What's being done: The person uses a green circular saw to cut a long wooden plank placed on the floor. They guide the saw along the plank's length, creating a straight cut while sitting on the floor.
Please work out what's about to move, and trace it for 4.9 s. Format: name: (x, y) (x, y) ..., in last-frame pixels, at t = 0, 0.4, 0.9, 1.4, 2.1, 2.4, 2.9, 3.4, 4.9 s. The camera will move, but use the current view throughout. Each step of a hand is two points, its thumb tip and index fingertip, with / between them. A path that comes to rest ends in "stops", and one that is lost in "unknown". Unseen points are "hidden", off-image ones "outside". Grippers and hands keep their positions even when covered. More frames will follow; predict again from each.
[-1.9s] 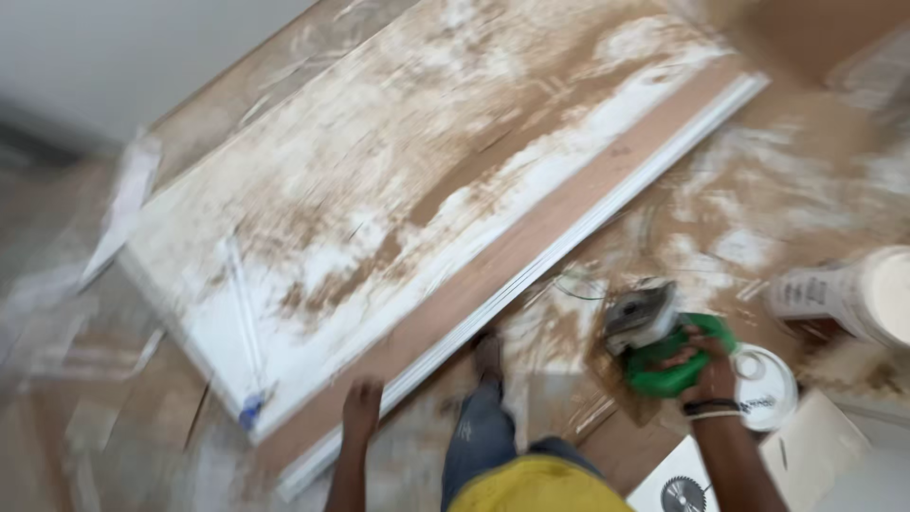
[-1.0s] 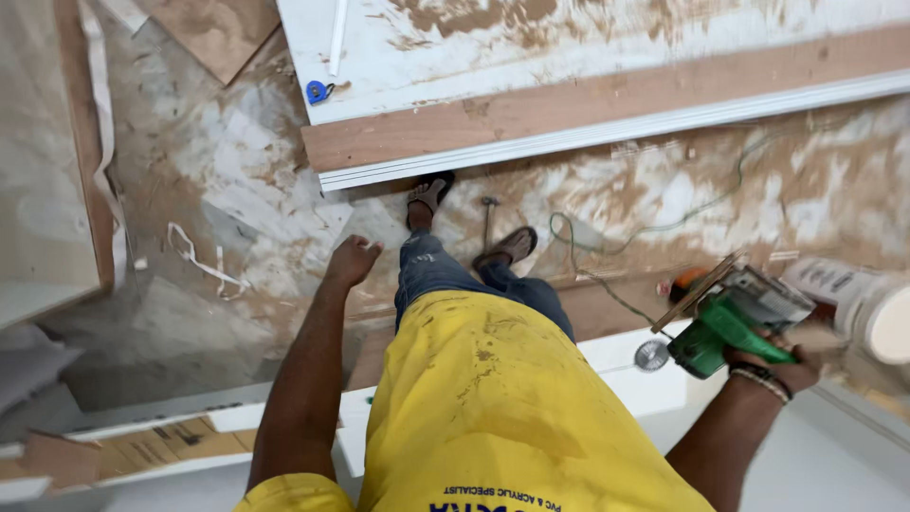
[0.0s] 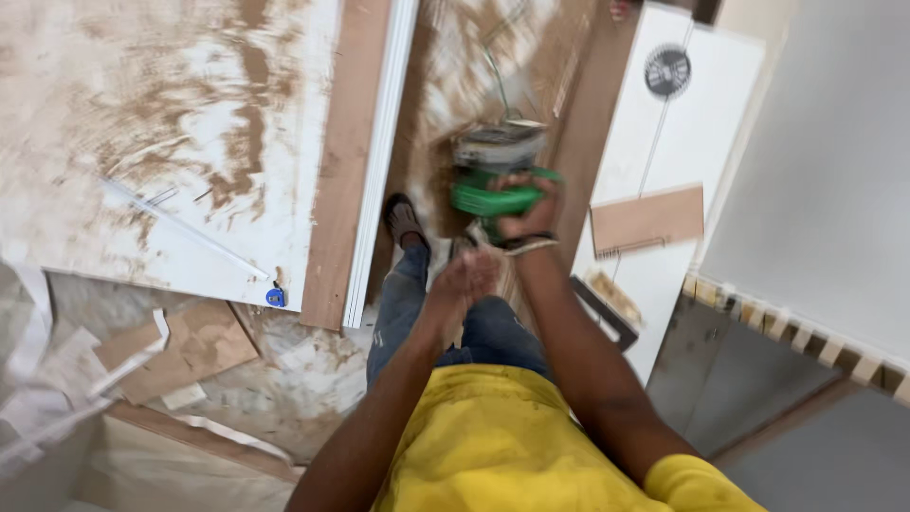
green circular saw: (495, 174) (450, 197) (409, 209) (380, 234) (438, 211) (426, 229) (395, 314) (435, 251) (371, 256)
wooden-handled hammer: (464, 194) (464, 194) (464, 194) (523, 216) (631, 255) (618, 277) stops
long brown plywood plank: (346, 156) (346, 156) (346, 156) (346, 156) (346, 156) (346, 156) (346, 156) (346, 156) (259, 277)
left hand: (463, 259)/(485, 265) (417, 230)/(432, 230) (384, 257)/(390, 259) (344, 279)/(342, 284) (403, 259)/(401, 265) (418, 267)/(416, 273) (420, 347)/(407, 332) (335, 383)/(325, 382) (241, 381)/(238, 388)
right hand: (535, 182)/(526, 188) (445, 218)/(443, 215) (442, 253)/(445, 257) (476, 224)/(481, 223) (600, 273)/(598, 280) (516, 284)/(514, 281) (415, 316)/(414, 320) (442, 261)/(451, 254) (264, 324)/(279, 312)

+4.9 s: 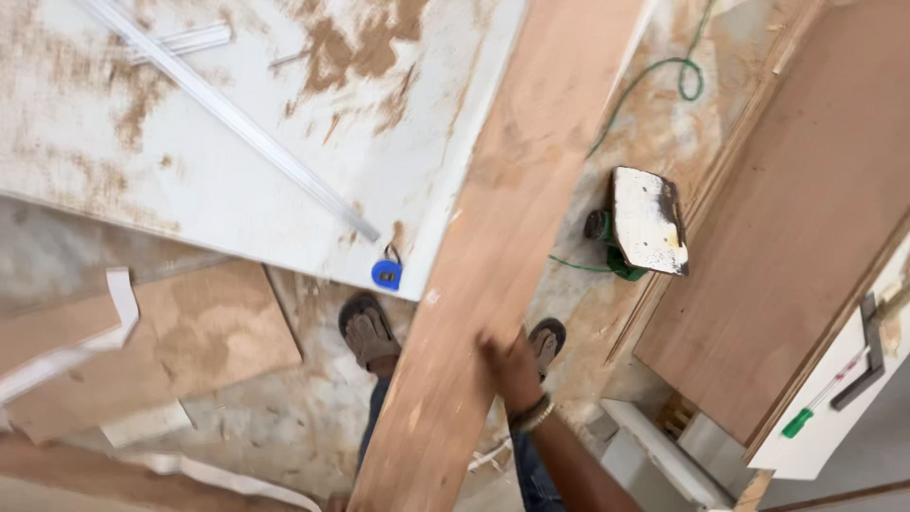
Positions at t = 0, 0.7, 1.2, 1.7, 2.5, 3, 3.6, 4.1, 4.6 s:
long brown plywood plank: (498, 242) (476, 175) (436, 224) stops
long aluminium strip: (227, 114) (227, 114) (301, 186) (569, 302) (489, 357) (493, 361) (486, 372) (480, 377) (432, 310)
left hand: (395, 434)/(380, 446) (415, 263)/(398, 279) (314, 231)/(305, 235) (502, 462)/(494, 463) (441, 417)/(437, 419) (472, 366)/(467, 370) (477, 367)/(471, 375) (477, 369)/(470, 376) (463, 293)/(467, 300)
right hand: (480, 332)/(497, 310) (471, 243)/(480, 269) (509, 252)/(506, 248) (542, 303)/(526, 302) (484, 358)/(466, 362) (481, 348)/(474, 344) (483, 344)/(475, 344) (483, 342)/(474, 343) (464, 389)/(455, 380)

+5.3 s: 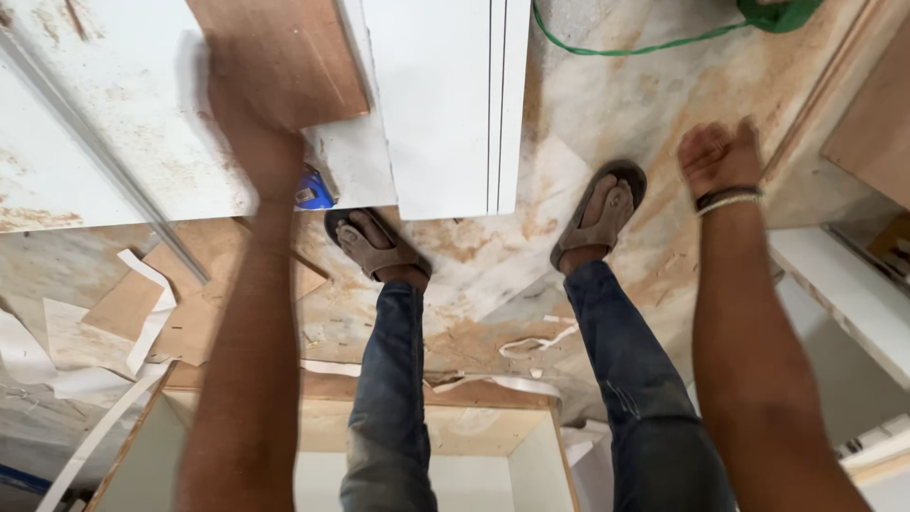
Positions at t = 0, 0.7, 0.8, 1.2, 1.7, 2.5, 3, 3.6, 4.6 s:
green circular saw: (779, 11) outside outside (554, 471) (442, 397) (449, 372) (461, 355) (453, 367) (438, 365)
long brown plywood plank: (301, 57) outside stops
left hand: (308, 96)/(225, 50) (453, 117)/(428, 59) (458, 123)/(435, 68) (440, 144)/(433, 103) (455, 244)/(454, 176) (466, 224)/(464, 167) (466, 225)/(464, 171) (467, 219)/(464, 172) (466, 206)/(460, 153)
right hand: (753, 121)/(712, 133) outside outside (700, 350)/(700, 333) (523, 368)/(516, 324) (561, 347)/(525, 314) (571, 330)/(532, 299) (575, 323)/(535, 288) (582, 298)/(539, 265)

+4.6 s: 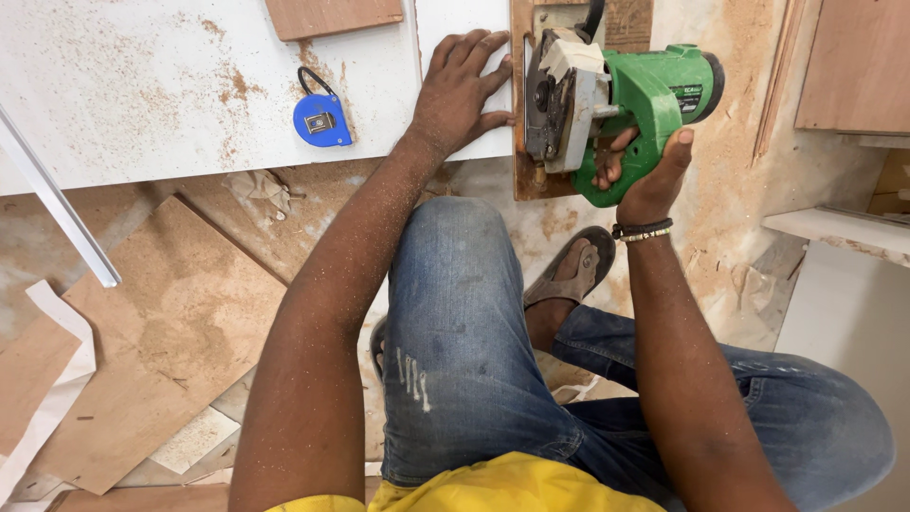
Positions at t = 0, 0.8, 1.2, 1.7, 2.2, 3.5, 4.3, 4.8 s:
green circular saw: (604, 102) (618, 60) (613, 39) (604, 13) outside outside outside outside
left hand: (515, 128)/(507, 62) (516, 102)/(509, 37) (518, 78)/(509, 7) (513, 59)/outside (513, 25)/outside outside outside outside
right hand: (699, 137)/(622, 148) (706, 94)/(627, 112) (709, 65)/(628, 87) (715, 40)/(631, 64) outside/(638, 21) outside outside outside

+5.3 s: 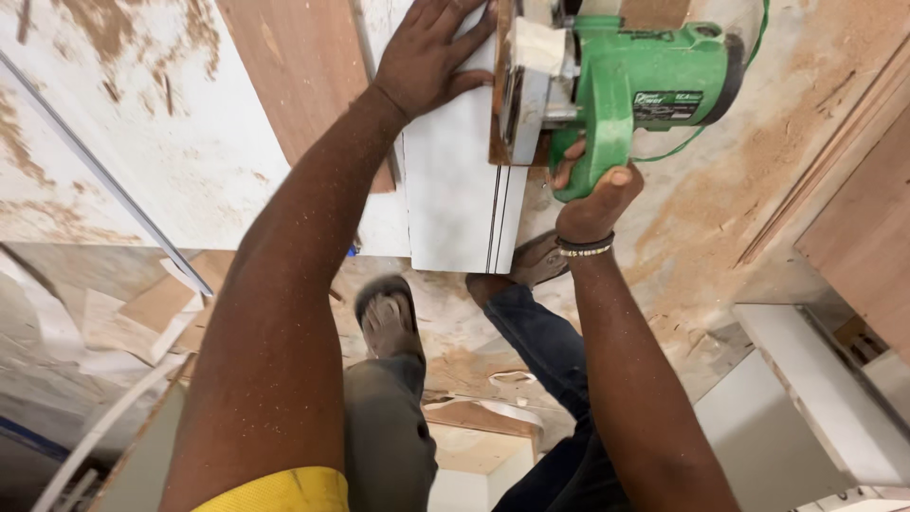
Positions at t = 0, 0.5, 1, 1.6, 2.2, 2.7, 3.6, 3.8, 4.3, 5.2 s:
green circular saw: (597, 78) (584, 55) (593, 59) (593, 9) outside outside outside outside outside outside
left hand: (491, 84)/(490, 12) (480, 78)/(483, 6) (471, 72)/outside (483, 24)/outside outside outside outside outside outside outside
right hand: (632, 177)/(576, 152) (629, 184)/(572, 154) (655, 182)/(595, 152) (661, 119)/(595, 96) (700, 8)/(611, 7) outside outside outside outside outside

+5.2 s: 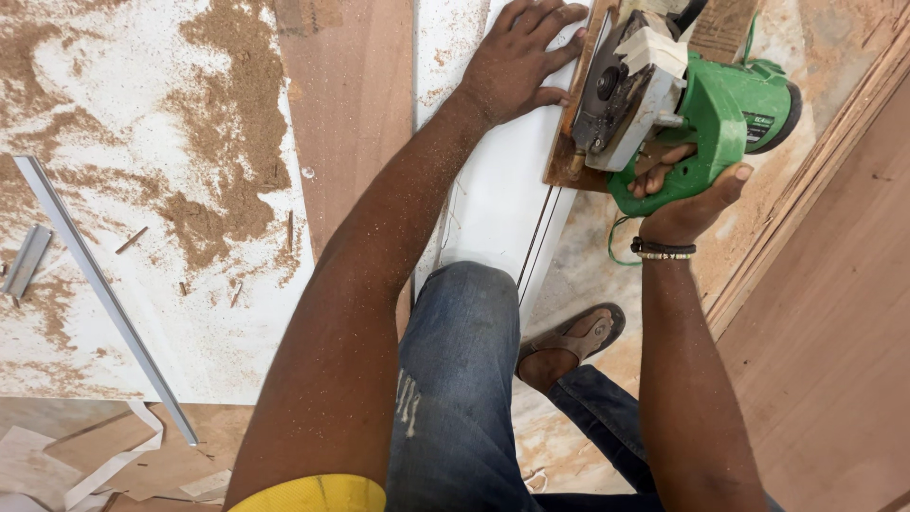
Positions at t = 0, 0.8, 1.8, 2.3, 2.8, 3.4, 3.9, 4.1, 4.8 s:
green circular saw: (675, 100) (695, 61) outside outside outside outside outside outside outside
left hand: (569, 107)/(585, 29) (575, 67)/outside (594, 17)/outside outside outside outside outside outside outside
right hand: (756, 176)/(672, 165) (787, 130)/(691, 125) (831, 63)/(722, 67) (859, 14)/(739, 27) outside outside/(751, 0) outside (864, 3)/(739, 12) outside

